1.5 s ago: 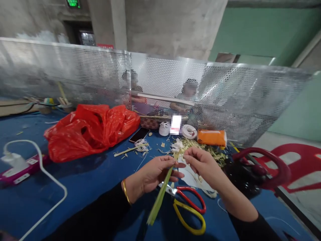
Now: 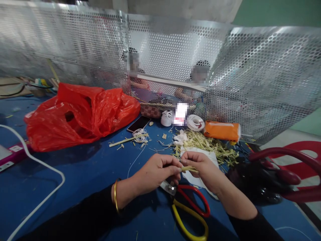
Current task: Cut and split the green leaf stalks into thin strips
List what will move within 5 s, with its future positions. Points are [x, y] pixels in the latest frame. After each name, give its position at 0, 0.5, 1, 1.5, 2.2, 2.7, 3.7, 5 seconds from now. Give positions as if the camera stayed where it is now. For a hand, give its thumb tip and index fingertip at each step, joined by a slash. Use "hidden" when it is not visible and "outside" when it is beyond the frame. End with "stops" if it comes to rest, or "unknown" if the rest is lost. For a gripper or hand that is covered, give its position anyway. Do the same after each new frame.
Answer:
bunch of green leaf stalks: [182, 169] [167, 154] [138, 171] [176, 158] [153, 165] [138, 170] [167, 152] [176, 162]
thin white string: [181, 165] [172, 158] [175, 160] [177, 162] hidden hidden [170, 159] hidden
left hand: [182, 170]/[184, 172] [170, 154]/[171, 153] [172, 168]/[176, 173] [174, 158]/[175, 164] [172, 156]/[172, 159] [171, 166]/[175, 173] [169, 152]/[171, 152] [175, 166]/[181, 161]
right hand: [180, 160]/[185, 165] [176, 163]/[175, 170] [180, 168]/[178, 177] [176, 158]/[180, 166] [176, 167]/[174, 175] [179, 164]/[178, 174] [176, 167]/[174, 173] [173, 161]/[175, 169]

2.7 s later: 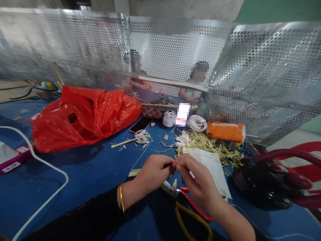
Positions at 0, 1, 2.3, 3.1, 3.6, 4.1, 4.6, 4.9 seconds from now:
bunch of green leaf stalks: [139, 172] [169, 153] [178, 163] [166, 175] [158, 184] stops
left hand: [172, 168]/[177, 175] [170, 154]/[172, 153] [177, 168]/[182, 163] [175, 162]/[174, 164] [175, 159]/[174, 160] [177, 162]/[176, 163] [175, 159]/[170, 157] [175, 165]/[177, 163]
right hand: [181, 166]/[180, 176] [177, 169]/[175, 175] [174, 162]/[177, 170] [175, 173]/[176, 184] [181, 163]/[179, 165] [171, 168]/[170, 173] [177, 164]/[178, 170] [180, 160]/[183, 165]

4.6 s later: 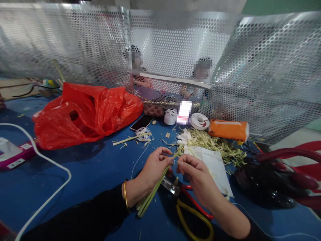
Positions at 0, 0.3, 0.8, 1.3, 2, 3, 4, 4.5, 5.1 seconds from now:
bunch of green leaf stalks: [159, 182] [162, 182] [159, 183] [155, 190] [164, 188] [167, 195] [171, 195] stops
left hand: [177, 157]/[171, 155] [177, 163]/[178, 161] [177, 157]/[175, 159] [176, 162]/[175, 163] [174, 158]/[173, 161] [176, 165]/[175, 165] [181, 168]/[178, 168] [180, 167]/[176, 167] [180, 170]/[176, 167]
right hand: [179, 162]/[180, 168] [182, 159]/[185, 164] [179, 165]/[179, 167] [179, 162]/[181, 171] [179, 160]/[177, 164] [180, 162]/[183, 167] [182, 163]/[181, 164] [181, 168]/[182, 173] [178, 162]/[177, 158]

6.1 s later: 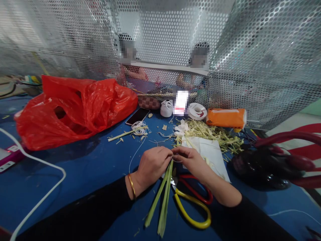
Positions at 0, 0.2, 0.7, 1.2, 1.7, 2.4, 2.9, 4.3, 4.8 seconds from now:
bunch of green leaf stalks: [166, 184] [156, 183] [155, 182] [156, 174] [154, 177] [164, 182] [164, 183] [166, 186] [166, 185]
thin white string: hidden hidden [172, 153] [171, 150] [167, 156] [171, 150] [171, 153] hidden [173, 160]
left hand: [170, 156]/[172, 158] [170, 155]/[171, 158] [169, 154]/[171, 156] [162, 149]/[164, 152] [164, 151]/[165, 154] [172, 149]/[169, 153] [171, 151]/[169, 153] [174, 156]/[173, 158] [174, 157]/[172, 156]
right hand: [173, 157]/[170, 156] [174, 155]/[173, 156] [178, 152]/[177, 156] [181, 153]/[181, 158] [174, 156]/[173, 161] [176, 153]/[178, 157] [175, 154]/[177, 159] [174, 163]/[175, 165] [175, 163]/[177, 167]

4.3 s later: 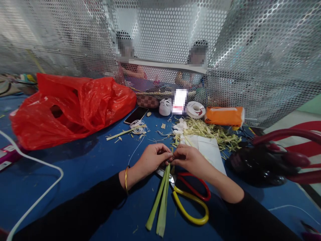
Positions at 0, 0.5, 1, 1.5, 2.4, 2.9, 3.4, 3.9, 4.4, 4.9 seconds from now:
bunch of green leaf stalks: [165, 184] [164, 183] [166, 184] [165, 184] [157, 178] [156, 172] [158, 174] [156, 175] [155, 179] [154, 188]
thin white string: hidden [171, 158] hidden hidden [172, 151] [169, 147] [170, 148] hidden hidden hidden
left hand: [173, 155]/[171, 156] [173, 155]/[171, 154] [174, 158]/[172, 157] [165, 154]/[168, 155] [169, 154]/[169, 156] [165, 149]/[163, 152] [169, 145]/[165, 149] [167, 150]/[166, 153] [171, 155]/[173, 154] [173, 163]/[173, 165]
right hand: [173, 161]/[173, 163] [174, 162]/[175, 165] [170, 154]/[171, 152] [171, 155]/[167, 144] [175, 147]/[174, 149] [180, 144]/[180, 149] [173, 151]/[175, 156] [175, 156]/[174, 160] [175, 147]/[176, 153] [176, 149]/[174, 151]

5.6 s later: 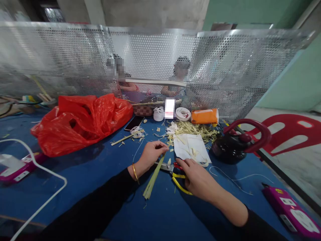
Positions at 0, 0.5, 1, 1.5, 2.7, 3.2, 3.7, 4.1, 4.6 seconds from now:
bunch of green leaf stalks: [157, 171] [161, 167] [163, 170] [164, 170] [165, 172] stops
red and yellow scissors: [179, 175] [199, 172] [196, 172] stops
left hand: [169, 148]/[168, 149] [165, 145]/[162, 147] [165, 147]/[164, 148] [167, 146]/[166, 148] stops
right hand: [190, 179]/[176, 161] [198, 177]/[188, 163] [194, 167]/[185, 169] [193, 167]/[184, 172] [193, 162]/[184, 172] [191, 162]/[183, 171] [190, 164]/[183, 171] [193, 164]/[183, 171] [189, 165]/[182, 171]

